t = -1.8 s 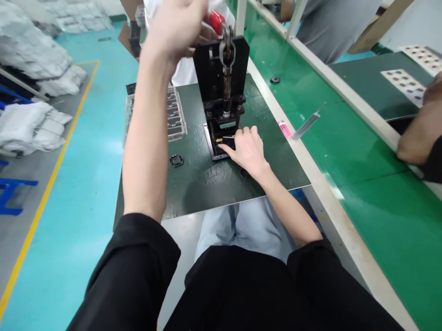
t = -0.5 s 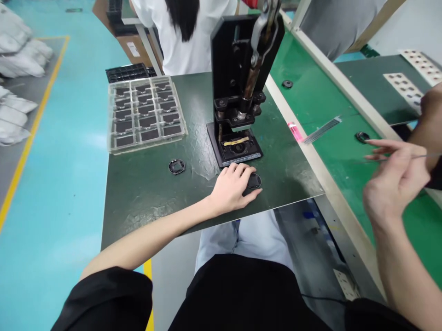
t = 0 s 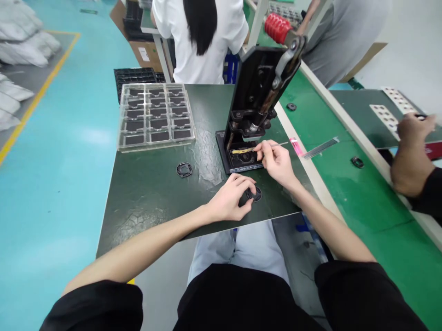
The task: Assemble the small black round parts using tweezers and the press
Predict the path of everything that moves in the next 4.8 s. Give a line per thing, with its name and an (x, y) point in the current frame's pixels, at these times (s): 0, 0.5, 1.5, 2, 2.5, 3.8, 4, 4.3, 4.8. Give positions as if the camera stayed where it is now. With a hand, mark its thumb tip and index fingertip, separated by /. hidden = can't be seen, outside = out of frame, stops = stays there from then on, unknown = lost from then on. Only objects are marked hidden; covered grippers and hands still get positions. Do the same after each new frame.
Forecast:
metal tweezers: (275, 145) (266, 144) (277, 175) (272, 181) (264, 180) (273, 178) (273, 179) (269, 178) (265, 182)
left hand: (251, 200)/(254, 196) (257, 201)/(255, 191) (255, 200)/(252, 186) (255, 199)/(253, 188) (255, 200)/(249, 186) stops
right hand: (264, 142)/(256, 156) (252, 146)/(248, 154) (259, 183)/(260, 186) (259, 184)/(258, 188) (253, 185)/(254, 190) (273, 183)/(261, 177) (273, 183)/(259, 177) (266, 183)/(265, 167) (258, 183)/(259, 187)

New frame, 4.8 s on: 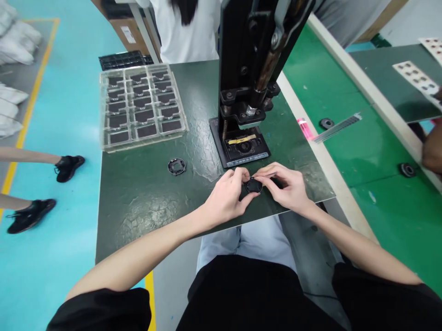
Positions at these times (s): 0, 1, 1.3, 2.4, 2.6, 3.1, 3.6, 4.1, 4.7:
red-handled press lever: hidden outside outside outside outside outside outside (357, 13) (306, 74)
metal tweezers: (266, 176) (340, 141) (361, 132) (296, 194) (295, 196) (295, 197) (293, 200) (290, 199) (258, 185)
small black round part: (253, 186) (247, 185) (248, 183) (241, 142) (243, 143) (242, 144) (242, 144) (242, 144) hidden
small black round part: (326, 123) (326, 123) (326, 123) (289, 194) (290, 195) (289, 194) (289, 195) (286, 196) (259, 194)
left hand: (256, 194)/(249, 180) (248, 190)/(244, 180) (248, 189)/(243, 177) (246, 149)/(233, 137) (249, 147)/(235, 135) (248, 119)/(235, 118) outside (348, 22)/outside (294, 97)/(328, 92)

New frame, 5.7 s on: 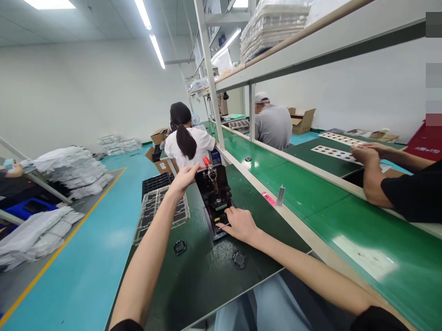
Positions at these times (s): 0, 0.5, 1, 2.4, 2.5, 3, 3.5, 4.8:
red-handled press lever: (212, 169) (208, 160) stops
metal tweezers: (224, 223) (298, 216) (325, 205) (229, 209) (230, 213) (255, 230) (253, 226) (254, 214)
small black round part: (223, 221) (291, 212) (330, 213) (317, 241) stops
small black round part: (239, 259) (239, 259) hidden (236, 258) (236, 258) (237, 257) (237, 255) (232, 252)
right hand: (218, 224)/(225, 216) (289, 214)/(293, 207) (316, 207)/(322, 211) (222, 215)/(224, 218) (223, 214)/(226, 217) (243, 242)/(248, 249) (241, 236)/(244, 240) (247, 213)/(249, 217)

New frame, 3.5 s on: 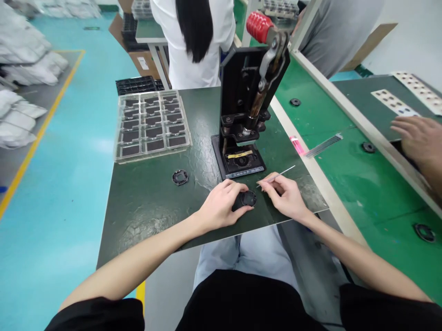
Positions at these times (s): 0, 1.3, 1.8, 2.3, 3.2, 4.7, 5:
metal tweezers: (280, 175) (284, 160) (297, 160) (294, 163) (262, 146) (256, 189) (283, 171)
left hand: (251, 208)/(247, 193) (244, 201)/(253, 190) (248, 199)/(250, 185) unknown
right hand: (260, 183)/(260, 186) (277, 157)/(271, 161) (283, 160)/(277, 167) (280, 164)/(276, 171) (247, 148)/(250, 157) (248, 190)/(247, 195) (263, 178)/(258, 182)

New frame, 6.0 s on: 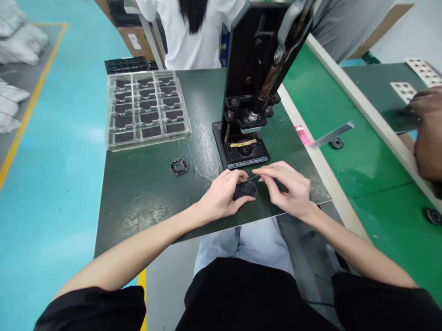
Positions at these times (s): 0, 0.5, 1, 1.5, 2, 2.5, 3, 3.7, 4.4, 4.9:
red-handled press lever: outside outside outside outside outside outside outside outside hidden (303, 102)
metal tweezers: (257, 177) (258, 176) (257, 177) (257, 178) (401, 138) (360, 173) (368, 183) (271, 185) hidden (301, 131)
small black round part: (247, 188) (248, 189) (247, 189) (248, 189) (249, 181) (247, 144) (247, 148) (245, 151) stops
small black round part: (336, 143) (336, 143) (336, 143) (336, 143) (350, 164) (356, 174) (365, 183) (253, 192) stops
left hand: (254, 200)/(247, 181) (254, 200)/(248, 181) (254, 199)/(248, 178) (254, 198)/(244, 180) (254, 191)/(242, 170) (253, 151)/(237, 134) (251, 156)/(237, 140) (252, 200)/(258, 182) (249, 195)/(253, 175) (247, 191)/(252, 175)
right hand: (267, 176)/(251, 173) (267, 177)/(252, 174) (252, 182)/(248, 184) (251, 181)/(249, 187) (366, 145)/(348, 125) (343, 174)/(350, 168) (347, 180)/(358, 181) (260, 199)/(263, 176) outside (275, 101)/(278, 89)

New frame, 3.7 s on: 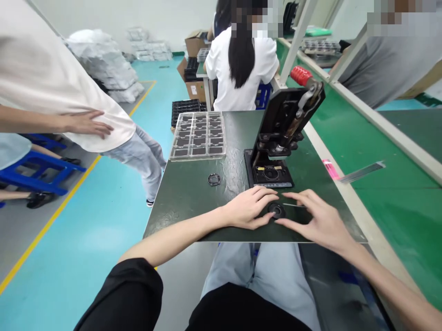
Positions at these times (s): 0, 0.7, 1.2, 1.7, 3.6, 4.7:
red-handled press lever: (301, 75) (362, 45) (319, 141) (305, 76) (304, 70) (304, 70)
metal tweezers: (294, 205) (387, 64) (319, 161) hidden hidden (286, 215)
small black round part: (271, 173) (271, 173) (271, 173) (271, 173) hidden outside
left hand: (274, 216)/(281, 202) (272, 212)/(277, 195) (270, 208)/(276, 195) (267, 208)/(275, 197) (265, 204)/(278, 194) (261, 209)/(273, 202)
right hand: (281, 216)/(286, 197) (317, 67)/(316, 77) (297, 139)/(300, 131) (312, 55)/(313, 84) unknown

